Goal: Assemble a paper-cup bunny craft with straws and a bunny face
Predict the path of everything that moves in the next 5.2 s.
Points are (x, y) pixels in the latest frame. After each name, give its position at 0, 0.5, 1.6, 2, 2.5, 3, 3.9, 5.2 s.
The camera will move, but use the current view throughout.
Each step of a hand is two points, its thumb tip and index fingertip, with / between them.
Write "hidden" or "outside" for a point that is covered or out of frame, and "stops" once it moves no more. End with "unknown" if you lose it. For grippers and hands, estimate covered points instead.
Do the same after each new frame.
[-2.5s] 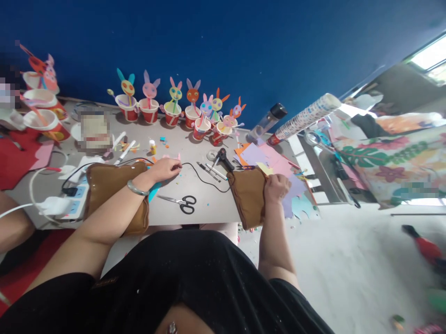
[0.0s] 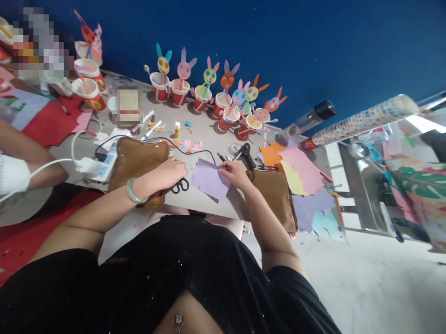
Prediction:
lavender paper sheet: (210, 179) (208, 191) stops
small tape roll: (233, 149) (233, 151) (233, 143) (204, 175) (199, 177) stops
left hand: (182, 172)/(180, 179) (201, 200)/(203, 189) (202, 207)/(205, 194) (205, 210)/(207, 196) stops
right hand: (219, 170)/(219, 170) (229, 153)/(228, 151) (227, 149)/(230, 133) (202, 181)/(201, 165) (199, 183)/(201, 166) (198, 184)/(201, 167) (197, 181)/(200, 171) (206, 186)/(208, 180)

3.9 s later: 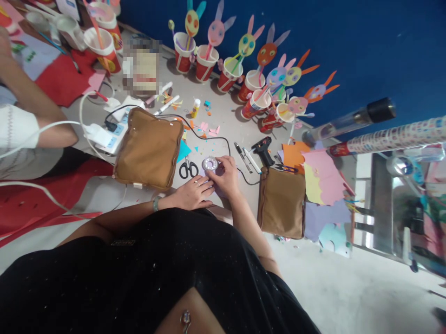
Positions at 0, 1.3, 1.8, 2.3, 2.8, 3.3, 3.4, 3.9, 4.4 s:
right hand: (208, 170)/(213, 159) (216, 176)/(219, 170) (206, 168)/(216, 162) (209, 171)/(216, 163) (209, 173)/(216, 166) (207, 171)/(217, 161) (205, 170)/(219, 161) (210, 171)/(214, 161) (208, 172)/(216, 163)

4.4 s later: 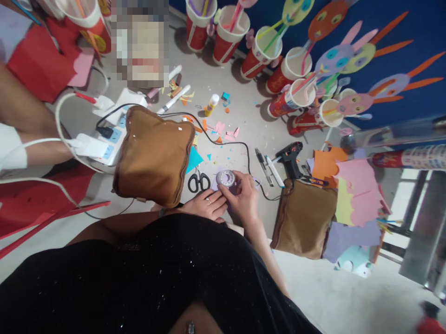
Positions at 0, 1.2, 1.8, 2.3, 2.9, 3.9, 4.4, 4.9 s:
left hand: (227, 218)/(226, 203) (227, 211)/(228, 203) (226, 211)/(227, 204) (227, 212)/(227, 204) (226, 207)/(229, 199) (229, 202)/(228, 197) (221, 204)/(228, 197) (224, 217)/(225, 195)

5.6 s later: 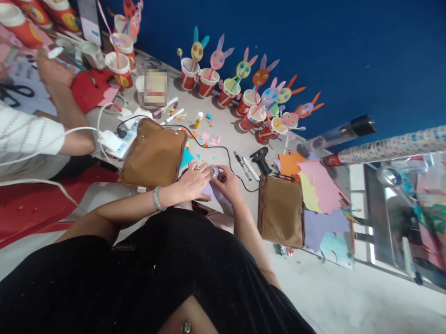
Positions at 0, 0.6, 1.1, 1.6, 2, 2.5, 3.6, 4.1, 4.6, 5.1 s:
black and clear pen: (242, 165) (242, 165) (242, 165) (239, 161) (237, 148) (214, 144) (208, 149) (216, 146) (227, 150) (232, 162)
right hand: (210, 177)/(214, 168) (217, 183)/(219, 166) (248, 177)/(246, 173) (243, 167)/(242, 169) (236, 152)/(231, 148) (208, 144)/(214, 152) (202, 148)/(212, 154) (209, 144)/(215, 152) (220, 147)/(224, 154) (228, 159)/(229, 165)

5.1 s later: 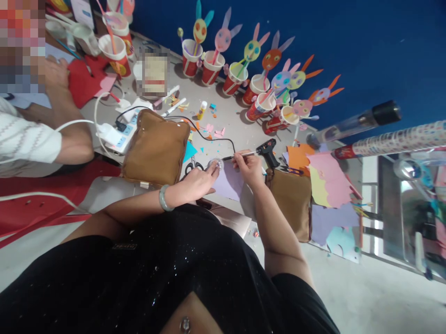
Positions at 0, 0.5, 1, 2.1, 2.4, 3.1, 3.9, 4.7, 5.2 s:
black and clear pen: (238, 156) (241, 171) (230, 184) (223, 191) (221, 192) (216, 194) (214, 195) (214, 192) (221, 192)
left hand: (212, 188)/(218, 167) (212, 187)/(218, 167) (214, 191)/(218, 169) (211, 190)/(218, 168) (211, 190)/(218, 168) (208, 179)/(219, 167) (208, 177)/(219, 167) (206, 179)/(218, 168) (208, 189)/(218, 168)
right hand: (234, 152)/(235, 159) (237, 167)/(234, 171) (225, 181)/(223, 181) (219, 188)/(216, 187) (218, 189)/(214, 186) (212, 194)/(209, 179) (213, 191)/(206, 181) (213, 189)/(207, 179) (216, 190)/(212, 183)

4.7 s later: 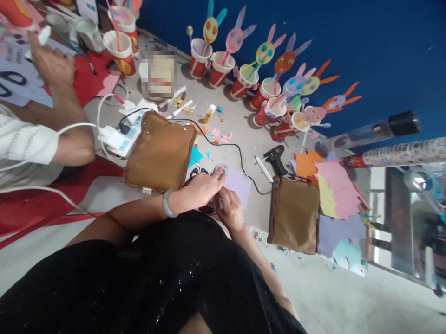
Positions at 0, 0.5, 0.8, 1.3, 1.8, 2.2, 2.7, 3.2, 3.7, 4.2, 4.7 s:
black and clear pen: (220, 201) (226, 201) (230, 200) (239, 194) (249, 158) (218, 145) (214, 149) (210, 153) (209, 152) (241, 143) (235, 165)
left hand: (211, 186)/(223, 174) (213, 196)/(224, 175) (213, 196)/(222, 174) (212, 198)/(222, 176) (220, 201)/(225, 175) (223, 201)/(225, 174) (223, 201)/(225, 175) (223, 200)/(225, 174) (223, 199)/(225, 174) (223, 199)/(225, 174) (220, 186)/(223, 175)
right hand: (218, 197)/(213, 186) (222, 198)/(218, 191) (225, 198)/(223, 193) (235, 194)/(232, 190) (245, 155)/(243, 160) (213, 151)/(219, 155) (209, 154)/(217, 158) (208, 160)/(211, 161) (207, 158)/(210, 159) (234, 142)/(227, 143) (224, 179)/(222, 167)

